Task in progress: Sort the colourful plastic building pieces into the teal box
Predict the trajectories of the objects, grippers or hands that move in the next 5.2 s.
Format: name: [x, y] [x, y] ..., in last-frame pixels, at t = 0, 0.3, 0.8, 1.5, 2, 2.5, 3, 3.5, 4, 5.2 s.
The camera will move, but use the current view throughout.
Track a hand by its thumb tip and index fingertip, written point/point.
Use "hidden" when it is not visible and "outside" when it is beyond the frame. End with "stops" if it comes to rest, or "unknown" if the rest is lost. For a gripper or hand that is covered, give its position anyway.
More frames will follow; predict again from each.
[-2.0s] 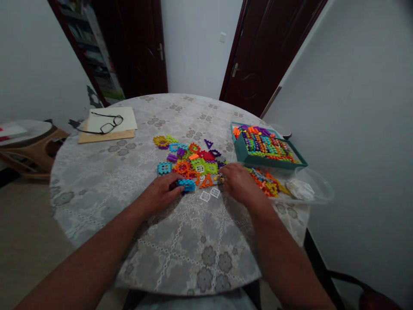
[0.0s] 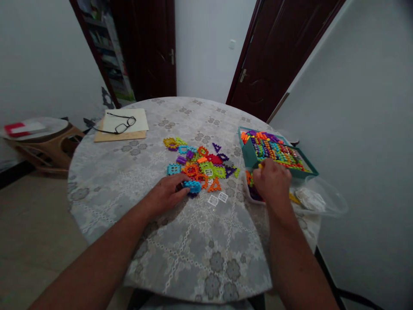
stack of square pieces with blue front: [192, 186] [194, 189] [193, 188] [191, 187] [175, 174] [187, 191] [188, 193] [187, 192] [189, 196] [192, 192]
orange triangle piece: [215, 186] [215, 186] [213, 188] [259, 170] hidden hidden hidden hidden hidden hidden
orange square piece: [200, 178] [200, 178] [200, 178] [200, 178] [197, 179] [196, 181] [187, 186] hidden hidden hidden
left hand: [190, 189]/[191, 189] [191, 192]/[194, 188] [191, 191]/[194, 187] [186, 189]/[190, 184] [173, 177]/[176, 174] [182, 193]/[188, 192] [183, 196]/[191, 186] [182, 196]/[186, 193] [185, 197]/[186, 196] [190, 196]/[192, 189]
right hand: [262, 169]/[262, 165] [227, 177]/[221, 174] [218, 192]/[216, 188] [258, 173]/[261, 171] [200, 184]/[201, 172] [203, 181]/[203, 181] [193, 192]/[183, 190] [198, 192]/[191, 185] [202, 194]/[201, 194] [208, 182]/[207, 169]

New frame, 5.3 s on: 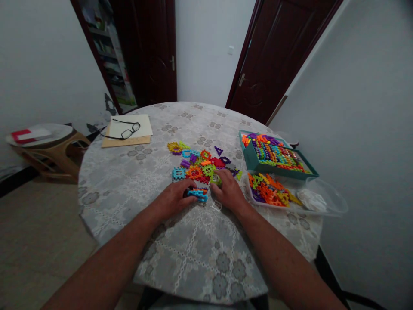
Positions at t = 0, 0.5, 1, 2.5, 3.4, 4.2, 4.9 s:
stack of square pieces with blue front: [197, 195] [198, 194] [197, 191] [289, 148] [287, 161] stops
lime green square piece: [210, 173] [201, 186] hidden hidden hidden hidden hidden
light blue square grid piece: [179, 174] [179, 174] [179, 174] [177, 173] [192, 170] [200, 184] [202, 188]
orange square frame piece: [194, 173] [194, 173] [194, 173] [194, 173] [194, 173] [194, 173] [203, 178]
left hand: [196, 198]/[197, 192] [195, 198]/[198, 190] [194, 197]/[200, 181] [177, 175]/[178, 168] [193, 188]/[192, 177] [196, 187]/[197, 180] [198, 197]/[196, 183]
right hand: [213, 183]/[212, 172] [206, 186]/[203, 192] [199, 199]/[195, 180] [294, 152]/[294, 148] [216, 191]/[213, 193] [208, 191]/[206, 177] [208, 190]/[206, 192]

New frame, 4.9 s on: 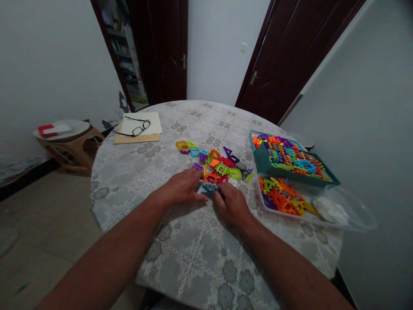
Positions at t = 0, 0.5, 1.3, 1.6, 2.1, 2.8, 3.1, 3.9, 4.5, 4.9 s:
red square piece: [221, 179] [217, 179] [209, 179] [207, 180] [204, 183] hidden hidden hidden hidden hidden
lime green square frame piece: [222, 170] [222, 170] [222, 170] [222, 170] [222, 170] [222, 170] [222, 170] [220, 172] [216, 180] [208, 184]
left hand: [205, 198]/[204, 183] [202, 197]/[207, 190] [198, 190]/[208, 185] [196, 194]/[201, 191] [199, 194]/[205, 188] [198, 196]/[203, 192] [199, 196]/[203, 190] [200, 197]/[205, 193] [199, 198]/[204, 190] [199, 195]/[206, 189]
right hand: [216, 192]/[213, 193] [218, 192]/[211, 183] [219, 185]/[215, 174] [214, 187]/[210, 178] [215, 199]/[211, 197] [221, 186]/[219, 183] [226, 186]/[222, 186] [222, 183]/[222, 173] [224, 184]/[221, 182] [210, 195]/[207, 185]

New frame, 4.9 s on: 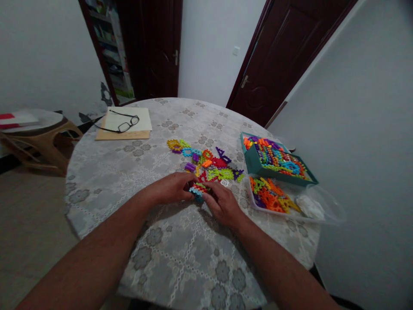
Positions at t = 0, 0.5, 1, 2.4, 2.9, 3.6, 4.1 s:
light blue square grid piece: [197, 194] [241, 165] [291, 156] hidden hidden hidden hidden
left hand: [191, 196]/[198, 189] [196, 190]/[199, 184] [195, 187]/[198, 184] [190, 177]/[190, 172] [190, 176]/[191, 169] stops
right hand: [203, 196]/[200, 185] [246, 168]/[247, 158] [291, 154]/[291, 157] [206, 199]/[203, 197] [206, 198]/[203, 197] [209, 194]/[205, 196] [209, 196]/[205, 200]

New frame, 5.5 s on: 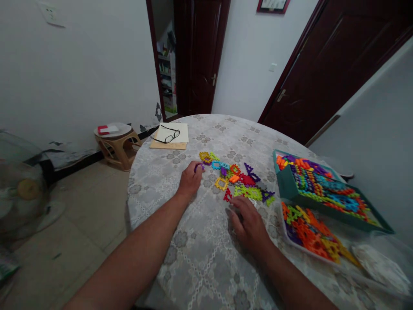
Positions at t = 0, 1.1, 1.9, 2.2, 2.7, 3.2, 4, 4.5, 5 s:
purple curved piece: [199, 168] [198, 166] [201, 167] [204, 169] [205, 169] [217, 189] [290, 146] hidden hidden
small purple curved piece: [224, 171] [210, 166] [227, 177] hidden hidden hidden hidden hidden hidden
left hand: [200, 166]/[203, 165] [203, 164]/[202, 163] [209, 166]/[209, 165] [213, 170]/[214, 168] [214, 169]/[215, 168] [218, 177]/[225, 172] [204, 165]/[206, 160] [204, 164]/[207, 165] [208, 166]/[209, 169]
right hand: [234, 213]/[229, 203] [202, 167]/[201, 162] [222, 181]/[222, 176] [241, 172]/[238, 170] [231, 183]/[233, 177] [218, 177]/[215, 178] [280, 142]/[279, 143] unknown

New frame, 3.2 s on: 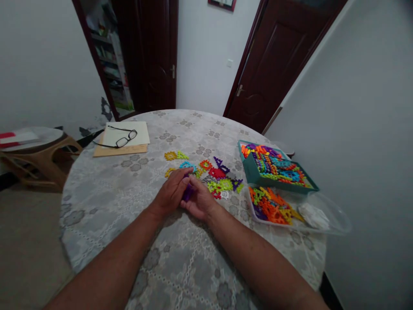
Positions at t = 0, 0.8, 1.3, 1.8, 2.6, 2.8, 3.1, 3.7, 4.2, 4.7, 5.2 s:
purple curved piece: [188, 192] [249, 137] hidden hidden hidden hidden hidden hidden hidden hidden hidden
white window piece: [225, 223] [225, 223] [225, 223] [225, 223] [227, 220] [223, 219] [225, 219] [225, 223] [223, 231] [219, 224] [219, 229]
left hand: [187, 179]/[194, 172] [168, 168]/[172, 162] [169, 168]/[173, 168] [174, 169]/[177, 172] [212, 231]/[213, 223] [212, 228]/[214, 218] [212, 226]/[212, 219] [211, 226]/[214, 220] [212, 226]/[216, 219] [212, 227]/[216, 222] [211, 225]/[212, 221]
right hand: [187, 179]/[184, 180] [241, 134]/[241, 135] unknown

